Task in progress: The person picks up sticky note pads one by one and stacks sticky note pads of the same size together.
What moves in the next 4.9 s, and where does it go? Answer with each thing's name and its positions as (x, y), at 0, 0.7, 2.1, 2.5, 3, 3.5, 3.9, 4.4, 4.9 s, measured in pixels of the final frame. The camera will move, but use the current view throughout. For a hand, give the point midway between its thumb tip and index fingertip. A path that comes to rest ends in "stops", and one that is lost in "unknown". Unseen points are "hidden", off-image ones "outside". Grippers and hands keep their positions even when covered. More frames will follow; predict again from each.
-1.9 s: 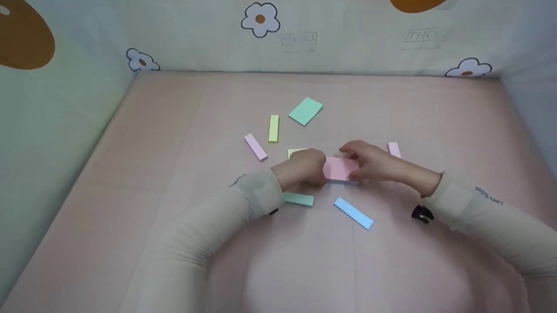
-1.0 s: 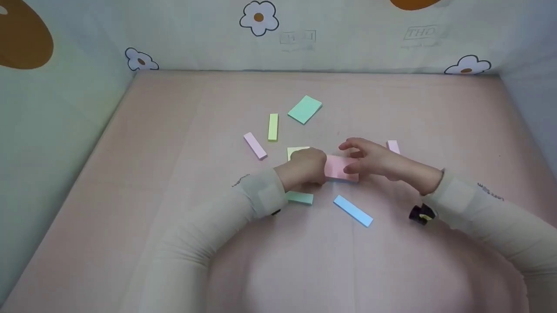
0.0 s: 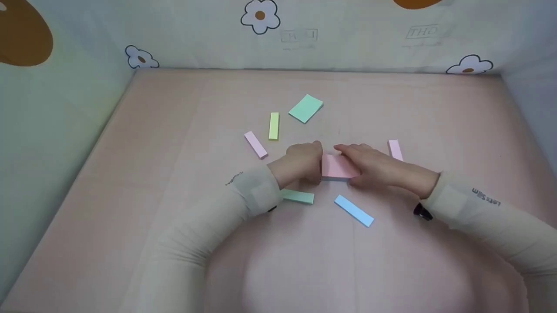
right hand: (338, 166) (342, 166) (343, 166) (344, 166) (353, 162) (359, 160) (353, 168) stops

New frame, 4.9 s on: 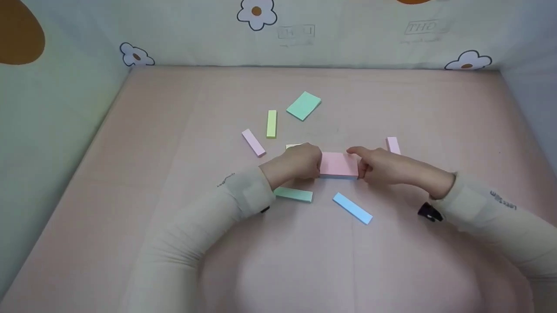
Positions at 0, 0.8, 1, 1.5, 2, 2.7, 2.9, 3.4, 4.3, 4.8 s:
left hand: (314, 175) (314, 172) (313, 173) (312, 175) (313, 174) (313, 175) (313, 174) (316, 156) (317, 162) (321, 159)
right hand: (354, 167) (353, 166) (353, 165) (355, 166) (356, 167) (345, 161) (338, 161) stops

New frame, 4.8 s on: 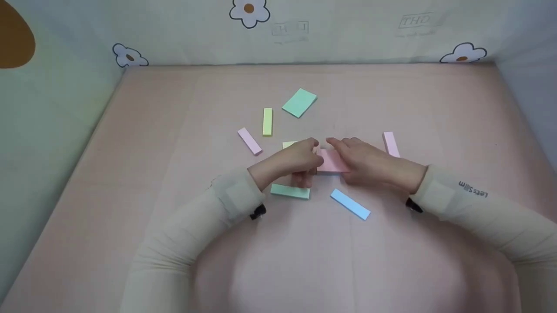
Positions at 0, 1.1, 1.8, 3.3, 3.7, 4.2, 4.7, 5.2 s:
large yellow sticky note pad: (292, 147) (292, 147) (292, 147) (295, 158) (297, 157) (287, 163) stops
left hand: (317, 156) (316, 147) (314, 147) (298, 164) (294, 164) (287, 162) (276, 164) (278, 165)
right hand: (333, 158) (333, 159) (333, 155) (371, 150) (371, 151) (370, 152) (370, 152) (362, 151)

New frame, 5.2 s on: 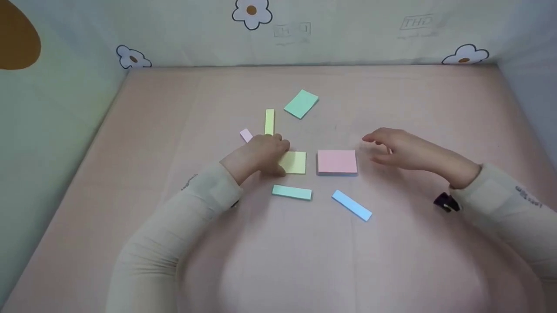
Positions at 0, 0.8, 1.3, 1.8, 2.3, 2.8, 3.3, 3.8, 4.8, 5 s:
large yellow sticky note pad: (288, 163) (283, 162) (284, 158) (323, 146) (337, 158) stops
left hand: (280, 165) (265, 158) (272, 144) (302, 143) (313, 162) (315, 163) stops
right hand: (364, 152) (291, 168) (292, 162) (326, 153) (342, 162) stops

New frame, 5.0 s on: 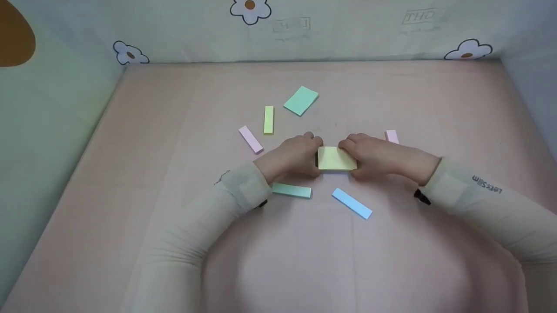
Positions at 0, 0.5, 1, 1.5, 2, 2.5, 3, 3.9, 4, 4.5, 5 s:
large green sticky note pad: (301, 100) (301, 100) (301, 100) (301, 100) (301, 100) (301, 100) (301, 100) (302, 100) (302, 100) (307, 102) (341, 132)
left hand: (317, 164) (314, 165) (313, 166) (302, 167) (308, 169) (308, 170) (307, 167) (290, 112) (291, 112) (297, 113) (324, 142)
right hand: (344, 162) (344, 163) (342, 159) (368, 163) (358, 170) (358, 170) (359, 168) (374, 167) (374, 167) (376, 162) (367, 134)

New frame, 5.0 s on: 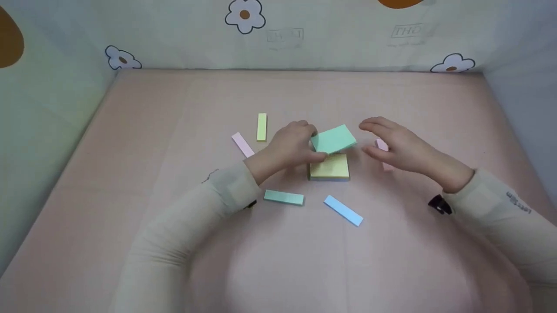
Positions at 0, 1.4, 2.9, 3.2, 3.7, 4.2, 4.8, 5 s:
large green sticky note pad: (333, 140) (332, 162) stops
left hand: (316, 149) (314, 168) (315, 167) (315, 168) (315, 168) (314, 166) (313, 171) (314, 171)
right hand: (358, 142) (342, 162) (338, 169) stops

